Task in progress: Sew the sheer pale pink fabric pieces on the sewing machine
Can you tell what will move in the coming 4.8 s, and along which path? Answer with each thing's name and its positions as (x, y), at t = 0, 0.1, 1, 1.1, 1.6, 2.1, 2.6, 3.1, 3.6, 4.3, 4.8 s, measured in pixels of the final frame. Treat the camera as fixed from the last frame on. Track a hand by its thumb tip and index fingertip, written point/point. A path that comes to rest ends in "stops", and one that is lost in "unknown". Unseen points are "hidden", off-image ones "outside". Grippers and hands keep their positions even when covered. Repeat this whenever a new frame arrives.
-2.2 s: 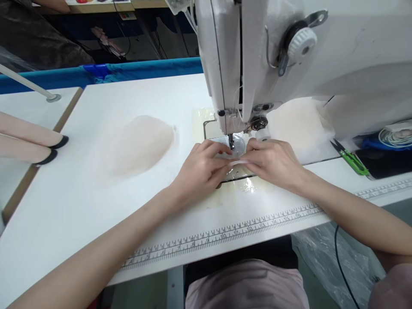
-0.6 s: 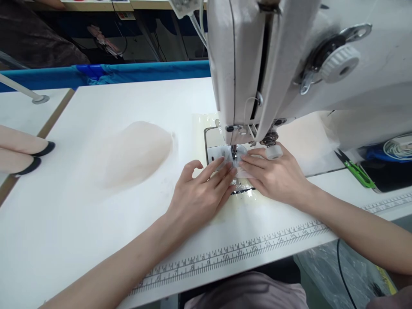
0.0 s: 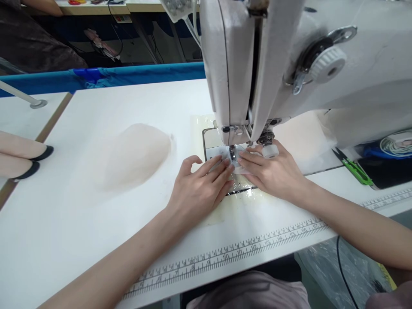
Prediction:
left hand: (231, 178)/(236, 168) (231, 177)/(236, 167) (233, 175)/(236, 164) (234, 177)/(237, 165) (229, 181)/(234, 166) (236, 183)/(239, 168) (238, 186)/(238, 165) (238, 185)/(237, 164) (231, 180)/(237, 173) (236, 167)/(236, 164) (230, 187)/(237, 172)
right hand: (243, 169)/(241, 161) (243, 168)/(240, 160) (240, 169)/(241, 157) (240, 168)/(241, 155) (263, 156)/(252, 157) (256, 172)/(241, 177) (257, 165)/(242, 164) (256, 165)/(240, 162) (253, 165)/(239, 166) (242, 164)/(241, 166) (243, 180)/(238, 172)

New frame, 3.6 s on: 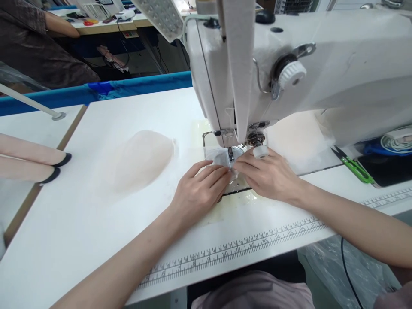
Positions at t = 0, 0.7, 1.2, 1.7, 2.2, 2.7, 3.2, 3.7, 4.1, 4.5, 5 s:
sheer pale pink fabric piece: (230, 165) (232, 170) (233, 166) (233, 164) (232, 164) (230, 163) (229, 162) (228, 158) (223, 155) (192, 201) (138, 214)
left hand: (229, 181)/(234, 174) (233, 168)/(234, 165) (228, 187)/(234, 173) (228, 186)/(235, 172) (228, 179)/(234, 166) (227, 189)/(235, 177) (227, 181)/(234, 169) (227, 175)/(230, 159) (216, 168)/(220, 158) (176, 186)/(184, 195) (119, 207)/(137, 212)
right hand: (250, 166)/(237, 167) (239, 165)/(238, 167) (240, 180)/(236, 173) (240, 180)/(236, 173) (240, 174)/(236, 170) (254, 169)/(238, 173) (250, 165)/(237, 165) (253, 161)/(239, 160) (255, 161)/(241, 161) (211, 207)/(197, 185) (104, 205)/(127, 217)

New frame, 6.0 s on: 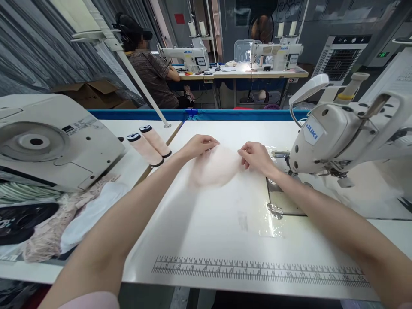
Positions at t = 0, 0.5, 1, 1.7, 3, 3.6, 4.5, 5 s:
sheer pale pink fabric piece: hidden hidden (357, 176) (372, 174) outside (355, 265) (305, 215) (308, 217)
left hand: (219, 144)/(218, 146) (205, 141)/(208, 136) (314, 223)/(315, 220) (366, 208)/(360, 208) (361, 201)/(370, 204) (331, 231)/(327, 230) (297, 196)/(291, 196) (300, 200)/(295, 202)
right hand: (240, 152)/(241, 156) (252, 169)/(248, 167) (398, 202)/(371, 191) (402, 186)/(390, 187) outside (353, 217)/(351, 238) (308, 199)/(306, 200) (312, 203)/(308, 197)

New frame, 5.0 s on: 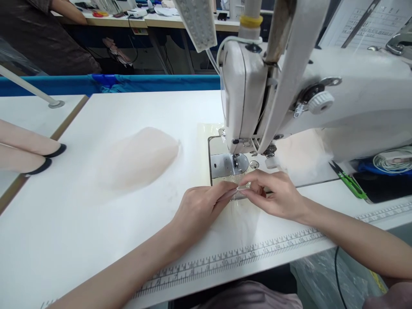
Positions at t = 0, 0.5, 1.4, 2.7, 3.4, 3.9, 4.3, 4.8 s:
sheer pale pink fabric piece: (241, 209) (242, 210) (242, 210) (241, 213) (239, 224) (243, 195) (247, 205) (247, 204)
left hand: (234, 192)/(233, 191) (234, 192)/(234, 192) (233, 191)/(230, 196) (235, 195)/(231, 195) (238, 201)/(238, 202) (233, 192)/(237, 184) (244, 209)/(245, 195) (244, 207)/(243, 197)
right hand: (245, 193)/(240, 187) (244, 192)/(239, 187) (245, 192)/(240, 187) (247, 194)/(239, 191) (249, 207)/(254, 214) (242, 179)/(243, 182) (241, 183)/(235, 174) (232, 183)/(224, 169)

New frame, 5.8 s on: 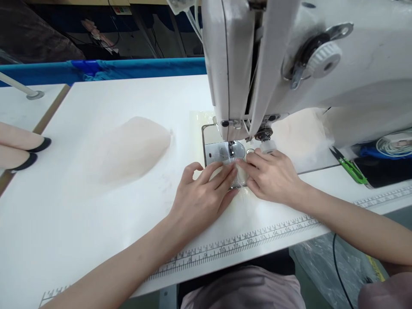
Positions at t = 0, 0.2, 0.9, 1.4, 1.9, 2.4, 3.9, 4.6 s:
sheer pale pink fabric piece: (238, 179) (238, 177) (239, 173) (238, 171) (239, 176) (239, 171) (237, 169) (235, 169)
left hand: (235, 185)/(239, 172) (236, 185)/(237, 168) (237, 181)/(239, 163) (236, 178)/(236, 162) (234, 207)/(235, 194) (223, 171)/(234, 171) (230, 186)/(240, 171) (227, 183)/(237, 171)
right hand: (251, 172)/(239, 161) (250, 169)/(240, 158) (250, 165)/(242, 157) (250, 161)/(240, 148) (255, 183)/(251, 184) (254, 170)/(246, 172) (248, 169)/(244, 175) (245, 164)/(238, 166)

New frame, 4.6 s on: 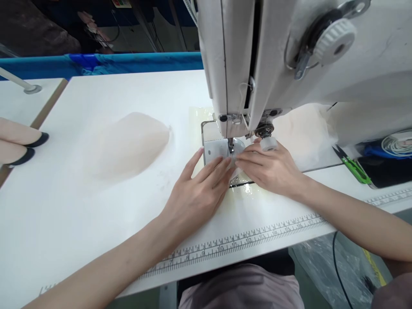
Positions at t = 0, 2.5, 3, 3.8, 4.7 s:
sheer pale pink fabric piece: (234, 167) (232, 157) (232, 156) (235, 161) (236, 160)
left hand: (226, 180)/(237, 169) (226, 166)/(234, 154) (224, 168)/(222, 162) (233, 178)/(235, 159) (235, 179)/(237, 158)

